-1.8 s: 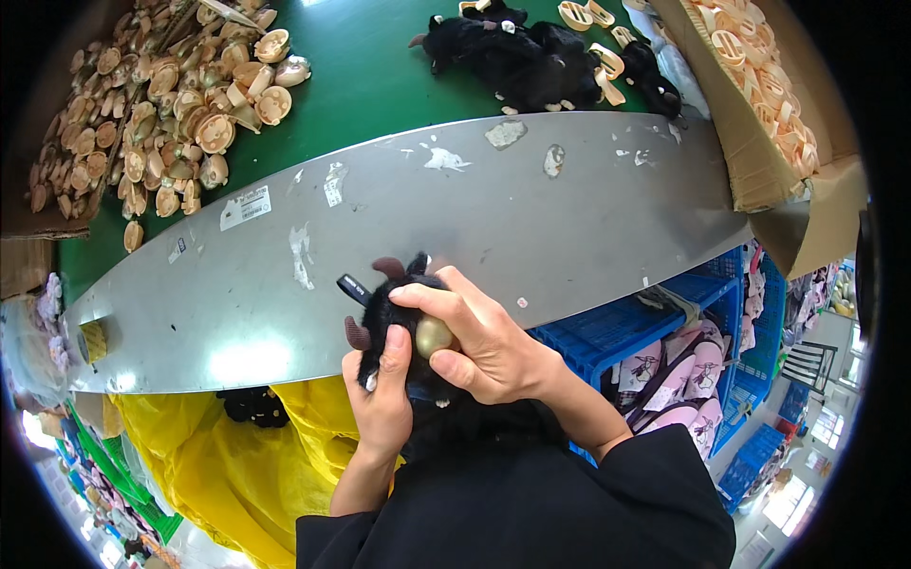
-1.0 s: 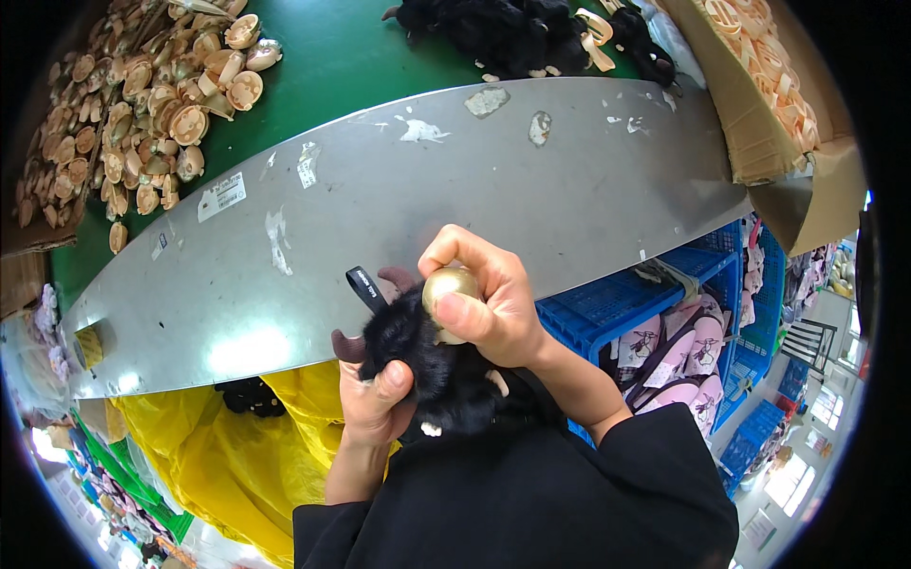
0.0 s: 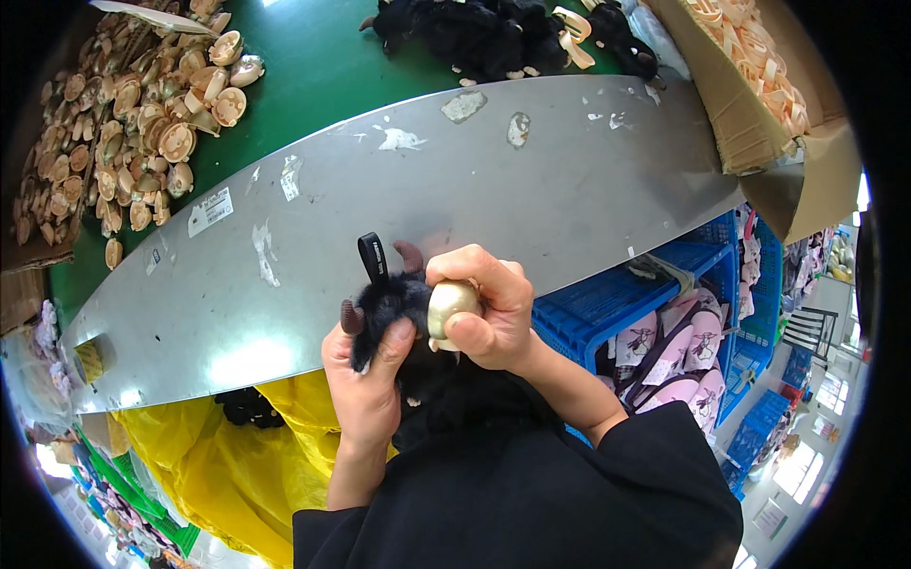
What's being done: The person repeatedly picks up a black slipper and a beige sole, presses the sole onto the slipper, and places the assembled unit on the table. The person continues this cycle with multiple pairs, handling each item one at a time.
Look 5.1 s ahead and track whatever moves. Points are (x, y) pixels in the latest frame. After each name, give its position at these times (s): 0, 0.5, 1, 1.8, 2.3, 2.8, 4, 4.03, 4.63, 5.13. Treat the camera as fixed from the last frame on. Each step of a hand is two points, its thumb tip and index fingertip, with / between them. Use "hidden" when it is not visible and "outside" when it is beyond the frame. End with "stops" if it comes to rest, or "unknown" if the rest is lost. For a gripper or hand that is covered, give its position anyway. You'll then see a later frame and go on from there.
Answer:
black horned plush toy: (406, 327) (409, 314) (409, 324) (410, 317) (403, 330) (399, 328) (395, 308) (394, 309) (383, 356) (391, 361)
gold domed plastic face piece: (453, 310) (445, 299) (442, 271) (439, 275) (435, 294) (437, 296) (407, 277) (405, 276) (421, 346) (429, 366)
left hand: (409, 324)/(406, 297) (400, 305)/(400, 287) (389, 303)/(394, 280) (416, 313)/(411, 288) (388, 310)/(392, 291) (393, 309)/(393, 302) (400, 300)/(378, 300) (400, 300)/(378, 298) (398, 348)/(371, 328) (404, 366)/(381, 351)
right hand: (435, 332)/(431, 281) (402, 324)/(435, 260) (416, 274)/(421, 248) (412, 286)/(420, 260) (411, 313)/(416, 272) (391, 306)/(425, 263) (396, 270)/(402, 236) (397, 273)/(401, 235) (450, 354)/(399, 269) (461, 379)/(394, 327)

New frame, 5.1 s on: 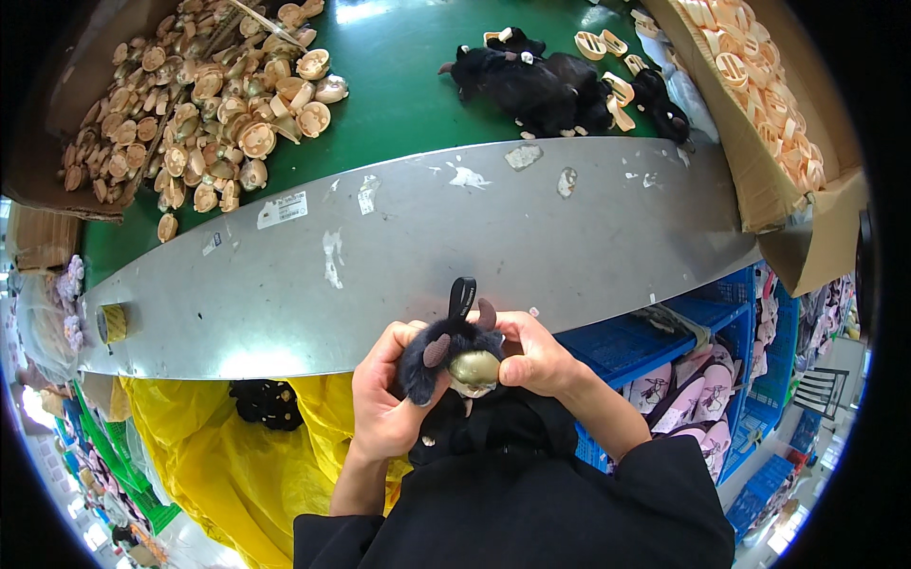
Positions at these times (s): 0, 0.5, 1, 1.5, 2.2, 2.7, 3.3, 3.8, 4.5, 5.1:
black horned plush toy: (441, 363) (449, 385) (470, 439) (477, 411) (478, 401) (458, 390) (463, 372) (443, 374) (455, 356) (424, 335)
gold domed plastic face piece: (474, 371) (480, 403) hidden hidden hidden hidden hidden hidden hidden hidden
beige slotted plastic insert: (621, 114) (621, 114) (621, 114) (621, 114) (621, 114) (621, 114) (621, 114) (621, 114) (621, 114) (563, 215)
left hand: (452, 369)/(435, 352) (458, 389)/(447, 369) (473, 440)/(449, 421) (485, 440)/(447, 410) (485, 415)/(453, 419) (445, 400)/(418, 360) (458, 406)/(428, 332) (457, 366)/(448, 345) (450, 370)/(430, 337) (411, 350)/(401, 311)
right hand: (505, 380)/(443, 338) (497, 431)/(457, 374) (481, 457)/(500, 442) (474, 457)/(497, 415) (499, 412)/(518, 409) (485, 445)/(485, 421) (459, 395)/(478, 336) (458, 383)/(469, 354) (513, 344)/(513, 291) (585, 196)/(575, 202)

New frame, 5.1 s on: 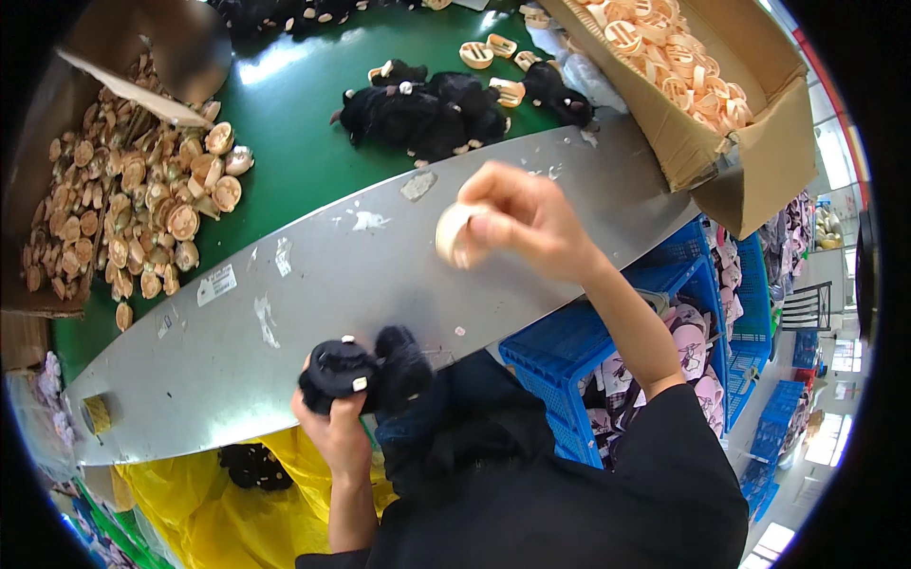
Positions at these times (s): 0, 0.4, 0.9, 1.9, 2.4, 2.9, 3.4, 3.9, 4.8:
black horned plush toy: (362, 374) (377, 392) (382, 391) (357, 387) (343, 355) (366, 331) (379, 339) (353, 356) hidden
beige slotted plastic insert: (458, 235) (411, 373) (420, 395) (385, 391) (367, 370) (387, 338) (390, 354) hidden hidden
left hand: (352, 391)/(336, 356) (378, 393)/(382, 381) (400, 405)/(405, 390) (360, 368)/(331, 363) (325, 386)/(331, 358) (383, 349)/(373, 363) (369, 359)/(364, 378) (354, 394)/(338, 412) (128, 300)/(107, 298)
right hand: (474, 211)/(469, 218) (372, 341)/(384, 365) (354, 313)/(358, 341) (361, 321)/(379, 362) (352, 380)/(403, 371) (393, 302)/(382, 297) (376, 341)/(379, 304) (367, 360)/(358, 321) (473, 291)/(477, 297)

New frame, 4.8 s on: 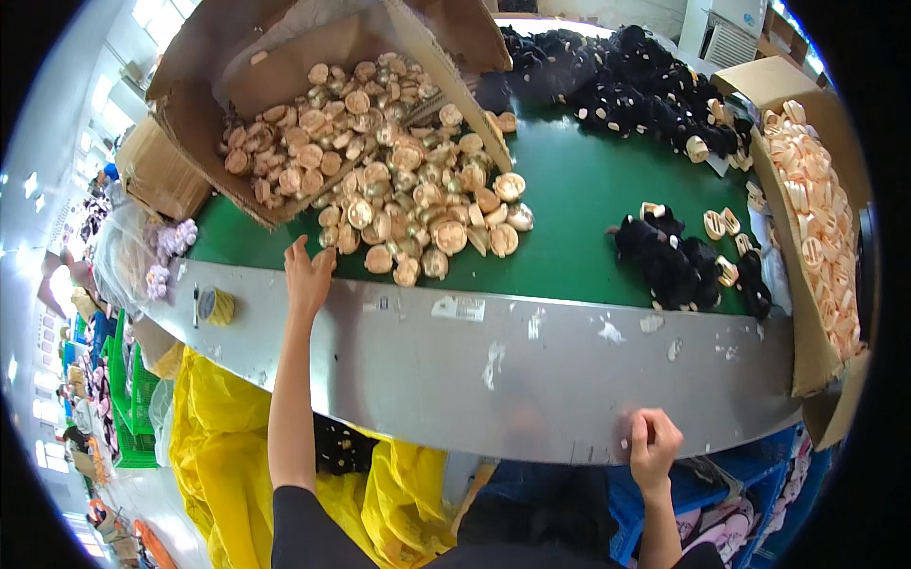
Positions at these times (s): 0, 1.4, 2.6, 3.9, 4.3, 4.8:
black horned plush toy: (651, 255) (651, 255) (651, 255) (585, 429) (562, 424) (587, 439)
gold domed plastic face piece: hidden hidden (638, 424) (611, 441) (599, 430) (587, 468)
left hand: (328, 255)/(303, 238) (346, 203)/(343, 198) (616, 431)/(626, 417) (594, 424)/(580, 388) (520, 440)/(506, 398) (566, 491)/(567, 427)
right hand: (639, 417)/(637, 423) (632, 421)/(633, 430) (609, 436)/(639, 393) (585, 441)/(597, 420) (570, 428)/(570, 434) (559, 454)/(570, 433)

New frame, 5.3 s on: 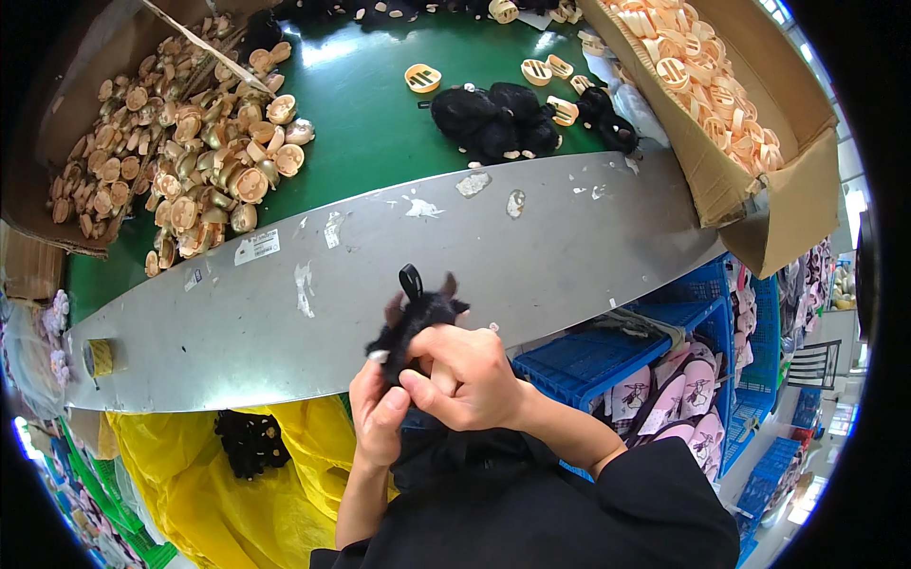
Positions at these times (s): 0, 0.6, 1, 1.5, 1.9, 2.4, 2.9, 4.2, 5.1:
black horned plush toy: (416, 330) (365, 353) (351, 348) (360, 353) (373, 362) (386, 363) (383, 381) (385, 386) (388, 363)
gold domed plastic face piece: (443, 377) (603, 371) (708, 418) (511, 379) (423, 352) (475, 363) (457, 368) (456, 383) (418, 386)
left hand: (396, 394)/(411, 335) (334, 340)/(312, 299) (321, 351)/(317, 317) (347, 347)/(345, 306) (368, 353)/(366, 324) (392, 362)/(390, 334) (388, 375)/(403, 348) (390, 383)/(385, 345) (396, 375)/(392, 348)
right hand: (407, 374)/(410, 356) (674, 383)/(664, 371) (760, 431)/(762, 422) (587, 370)/(643, 328) (426, 348)/(418, 309) (470, 366)/(470, 328) (444, 367)/(434, 338) (431, 391)/(427, 357) (402, 414)/(394, 337)

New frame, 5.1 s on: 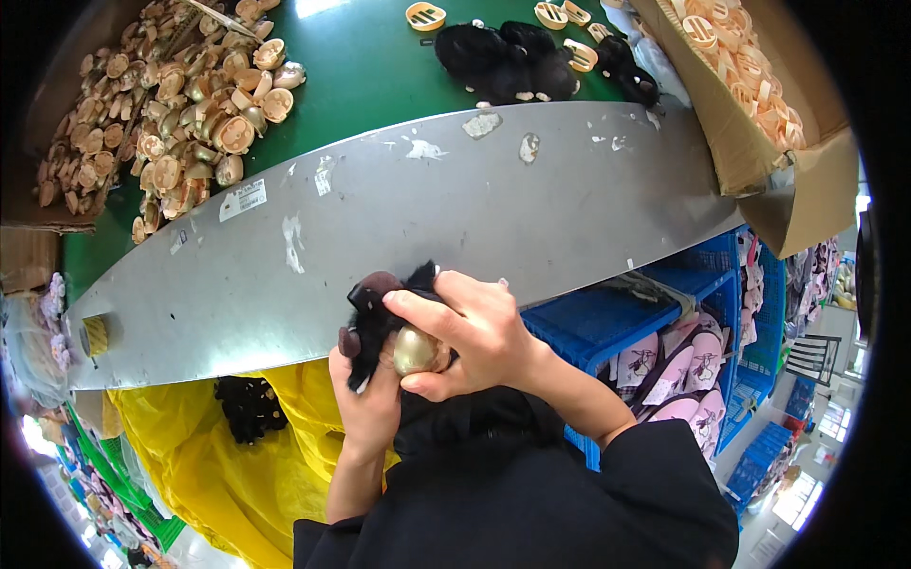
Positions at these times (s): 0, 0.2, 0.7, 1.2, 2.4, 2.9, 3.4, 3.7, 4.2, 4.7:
black horned plush toy: (384, 324) (393, 332) (421, 363) (438, 358) (424, 323) (411, 304) (429, 329) (432, 351) (422, 364) (428, 383)
gold domed plastic face piece: (419, 351) (424, 361) (459, 323) (446, 303) (464, 300) (433, 287) (463, 330) (473, 358) (460, 375) (438, 416)
left hand: (394, 337)/(389, 306) (401, 338)/(398, 303) (411, 346)/(416, 322) (414, 373)/(427, 328) (426, 315)/(419, 296) (428, 310)/(402, 301) (441, 343)/(418, 322) (445, 367)/(428, 342) (427, 375)/(413, 351) (413, 377)/(406, 360)
right hand: (400, 384)/(391, 295) (404, 375)/(408, 308) (435, 340)/(437, 310) (436, 301)/(431, 300) (431, 309)/(457, 270) (416, 291)/(428, 249) (477, 360)/(438, 297) (498, 370)/(428, 324) (480, 393)/(418, 332) (440, 421)/(440, 378)

